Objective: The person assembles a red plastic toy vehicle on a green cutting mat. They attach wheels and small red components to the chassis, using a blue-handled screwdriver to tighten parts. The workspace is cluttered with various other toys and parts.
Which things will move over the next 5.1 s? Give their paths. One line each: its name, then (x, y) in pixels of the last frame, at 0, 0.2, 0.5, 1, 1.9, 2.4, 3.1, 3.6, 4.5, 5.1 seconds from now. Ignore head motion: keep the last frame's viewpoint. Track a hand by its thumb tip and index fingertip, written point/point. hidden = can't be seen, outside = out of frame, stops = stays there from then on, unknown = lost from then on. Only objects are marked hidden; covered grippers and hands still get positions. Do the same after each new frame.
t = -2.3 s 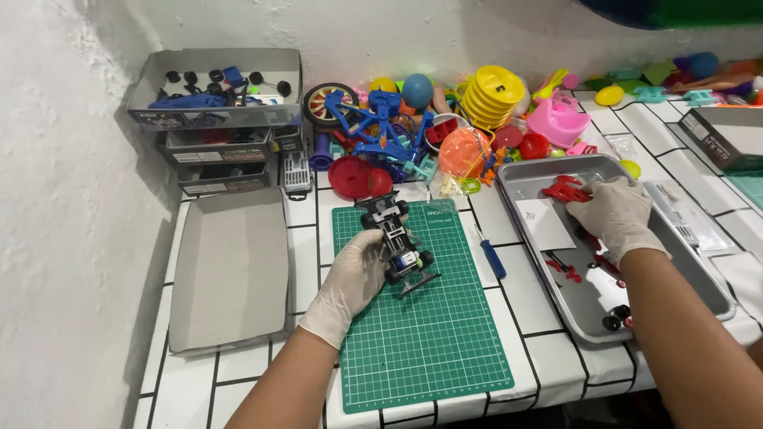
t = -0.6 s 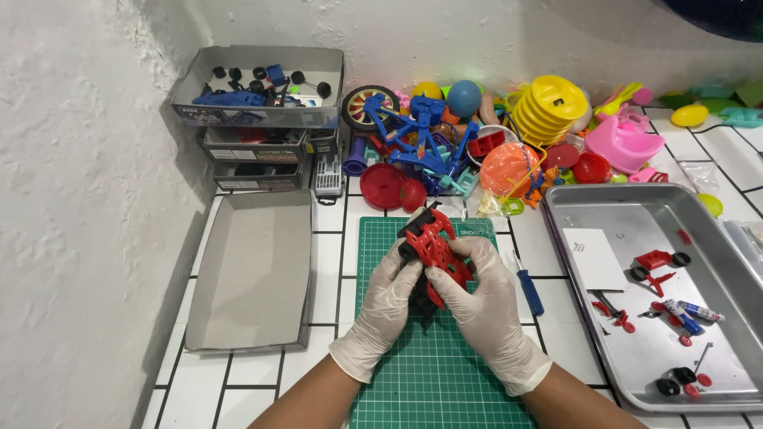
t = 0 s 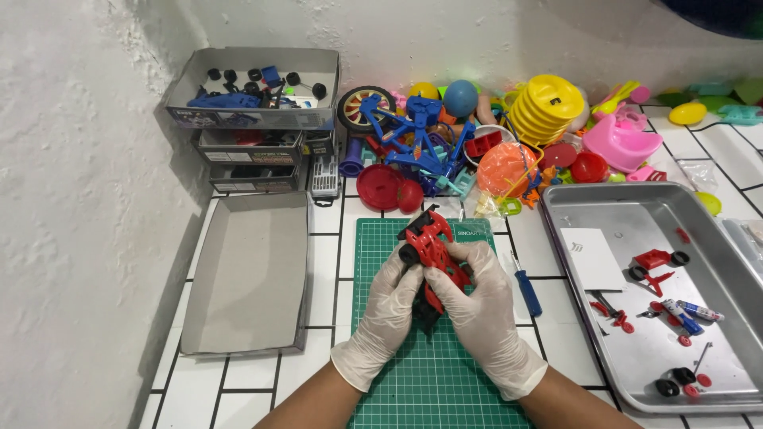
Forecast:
black toy car chassis: (423, 272) (423, 271) (421, 269) (403, 260) (406, 263) (408, 254) (411, 242) (425, 238) (409, 244) (400, 240)
red toy car body shell: (435, 255) (435, 254) (423, 251) (401, 250) (406, 252) (407, 240) (409, 234) (425, 230) (405, 234) (395, 229)
left hand: (424, 262)/(434, 232) (419, 263)/(429, 236) (414, 247)/(416, 220) (393, 237)/(398, 241) (423, 253)/(413, 232) (426, 255)/(416, 234) (440, 265)/(423, 233) (445, 275)/(425, 218) (427, 257)/(415, 232) (407, 248)/(402, 222)
right hand: (430, 270)/(441, 251) (427, 270)/(442, 252) (438, 260)/(438, 240) (427, 284)/(416, 248) (428, 279)/(415, 255) (413, 285)/(426, 240) (421, 284)/(436, 231) (430, 268)/(442, 223) (478, 264)/(496, 222) (694, 265)/(671, 249)

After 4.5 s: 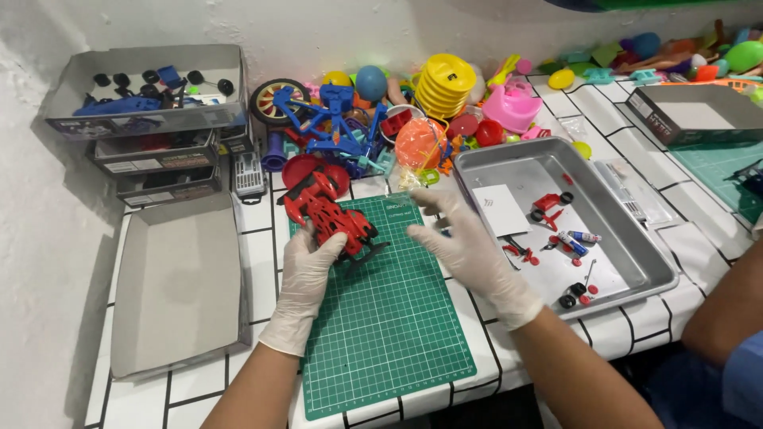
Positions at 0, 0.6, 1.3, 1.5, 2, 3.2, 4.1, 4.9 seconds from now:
black toy car chassis: (335, 224) (326, 222) (327, 222) (326, 221) (323, 222) (315, 221) (311, 225) (315, 228)
red toy car body shell: (330, 214) (319, 212) (322, 212) (321, 212) (317, 213) (306, 214) (304, 216) (309, 221)
small black plastic clip: (548, 247) (548, 247) (550, 247) (550, 251) (517, 212) (351, 241) (340, 244) hidden
left hand: (353, 232)/(340, 212) (333, 227)/(327, 205) (333, 228)/(325, 207) (332, 228)/(326, 207) (325, 223)/(322, 204) (318, 213)/(317, 209) (315, 214)/(316, 213) (327, 221)/(324, 218)
right hand: (398, 229)/(410, 190) (574, 202)/(558, 193) (553, 250)/(548, 244) (553, 249)/(554, 247) (526, 212)/(518, 197) (354, 242)/(359, 232) (348, 252)/(342, 230) (351, 254)/(345, 243)

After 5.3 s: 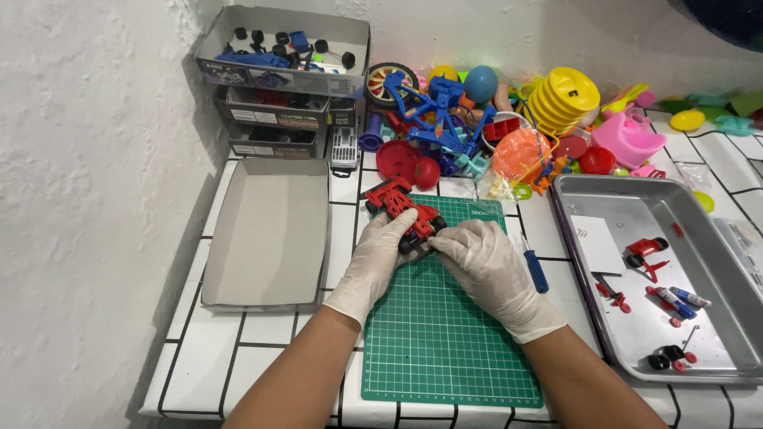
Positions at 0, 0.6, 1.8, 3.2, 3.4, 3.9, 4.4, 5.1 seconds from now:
left hand: (418, 209)/(412, 210) (428, 210)/(422, 217) (428, 211)/(421, 217) (428, 209)/(420, 212) (427, 214)/(416, 216) (427, 216)/(414, 218) (436, 213)/(427, 212) (426, 216)/(413, 214)
right hand: (439, 251)/(432, 242) (436, 251)/(433, 235) (437, 244)/(435, 232) (441, 252)/(441, 234) (432, 249)/(432, 239) (431, 250)/(431, 248) (449, 248)/(447, 239) (439, 248)/(443, 247)

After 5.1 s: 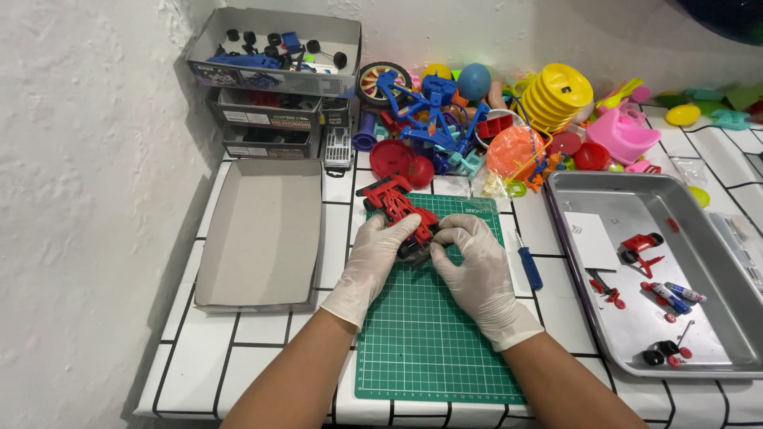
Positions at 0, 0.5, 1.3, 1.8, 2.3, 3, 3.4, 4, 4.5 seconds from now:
black toy car chassis: (401, 220) (400, 218) (431, 220) (432, 220) (413, 223) (408, 216) (407, 219) (409, 219) (403, 213)
red toy car body shell: (399, 209) (398, 206) (430, 209) (431, 213) (411, 212) (404, 205) (406, 207) (408, 208) (401, 203)
red T-shaped nose piece: (649, 265) (649, 265) (649, 265) (649, 265) (649, 265) (647, 268) (646, 270) (646, 251) (482, 212)
left hand: (418, 215)/(407, 212) (416, 212)/(406, 209) (441, 225)/(439, 202) (445, 230)/(437, 203) (424, 215)/(421, 199) (392, 207)/(404, 201) (397, 208)/(405, 201) (399, 207)/(406, 205) (409, 207)/(403, 188)
right hand: (432, 246)/(435, 245) (434, 242)/(434, 240) (434, 244)/(452, 197) (433, 246)/(448, 198) (503, 220)/(497, 219) (644, 269)/(639, 264) (664, 270)/(644, 262) (648, 248)/(644, 252) (474, 226)/(495, 220)

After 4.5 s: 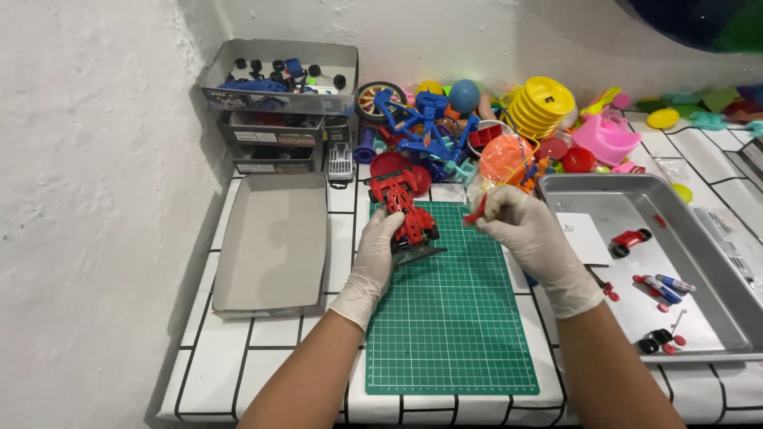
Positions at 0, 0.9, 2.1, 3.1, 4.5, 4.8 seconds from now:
red T-shaped nose piece: (477, 212) (443, 229) (437, 235) stops
left hand: (409, 212)/(403, 195) (421, 217)/(405, 190) (428, 223)/(404, 193) (420, 218)/(396, 192) (430, 222)/(410, 188) (430, 224)/(409, 193)
right hand: (470, 226)/(489, 219) (445, 227)/(446, 214) (438, 230)/(437, 226) (436, 238)/(425, 223) (434, 238)/(436, 236) (437, 240)/(436, 241)

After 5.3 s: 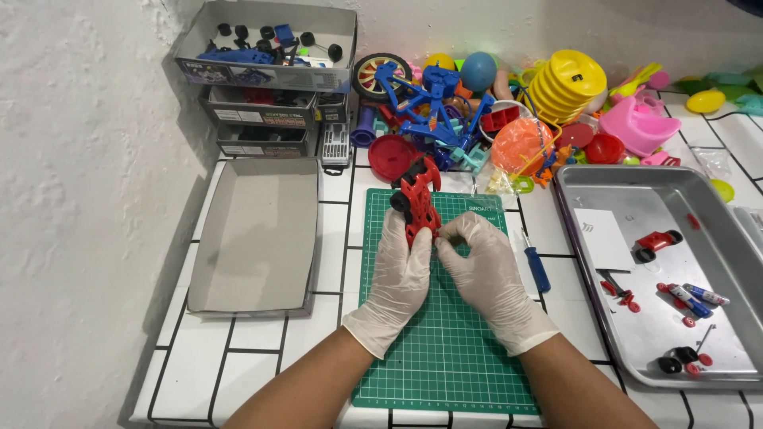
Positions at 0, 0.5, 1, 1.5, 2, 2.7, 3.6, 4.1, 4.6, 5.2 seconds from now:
black toy car chassis: (415, 211) (409, 210) (417, 209) (413, 219) (418, 226) (413, 230) (425, 259) (433, 265) (428, 261) (428, 260)
red toy car body shell: (421, 204) (410, 201) (415, 200) (411, 210) (417, 219) (412, 218) (426, 251) (432, 260) (428, 254) (429, 254)
red T-shaped nose piece: (436, 238) (436, 246) (430, 248) (425, 262) (419, 270) (419, 268) (430, 303) (435, 311) (430, 307) (428, 307)
small red roller disc: (634, 307) (634, 307) (634, 307) (634, 307) (634, 307) (634, 307) (638, 305) (595, 250) (466, 210) (462, 214)
left hand: (429, 224)/(418, 194) (419, 215)/(406, 187) (427, 209)/(417, 184) (424, 220)/(417, 196) (426, 231)/(420, 205) (420, 222)/(415, 203) (441, 244)/(429, 215) (437, 242)/(433, 226) (457, 239)/(447, 215) (457, 238)/(450, 214)
right hand: (440, 241)/(439, 242) (440, 231)/(440, 228) (439, 229)/(445, 198) (432, 235)/(434, 207) (428, 240)/(427, 222) (443, 230)/(430, 220) (642, 305)/(643, 292) (591, 258)/(597, 237) (465, 216)/(466, 195) (463, 219)/(463, 205)

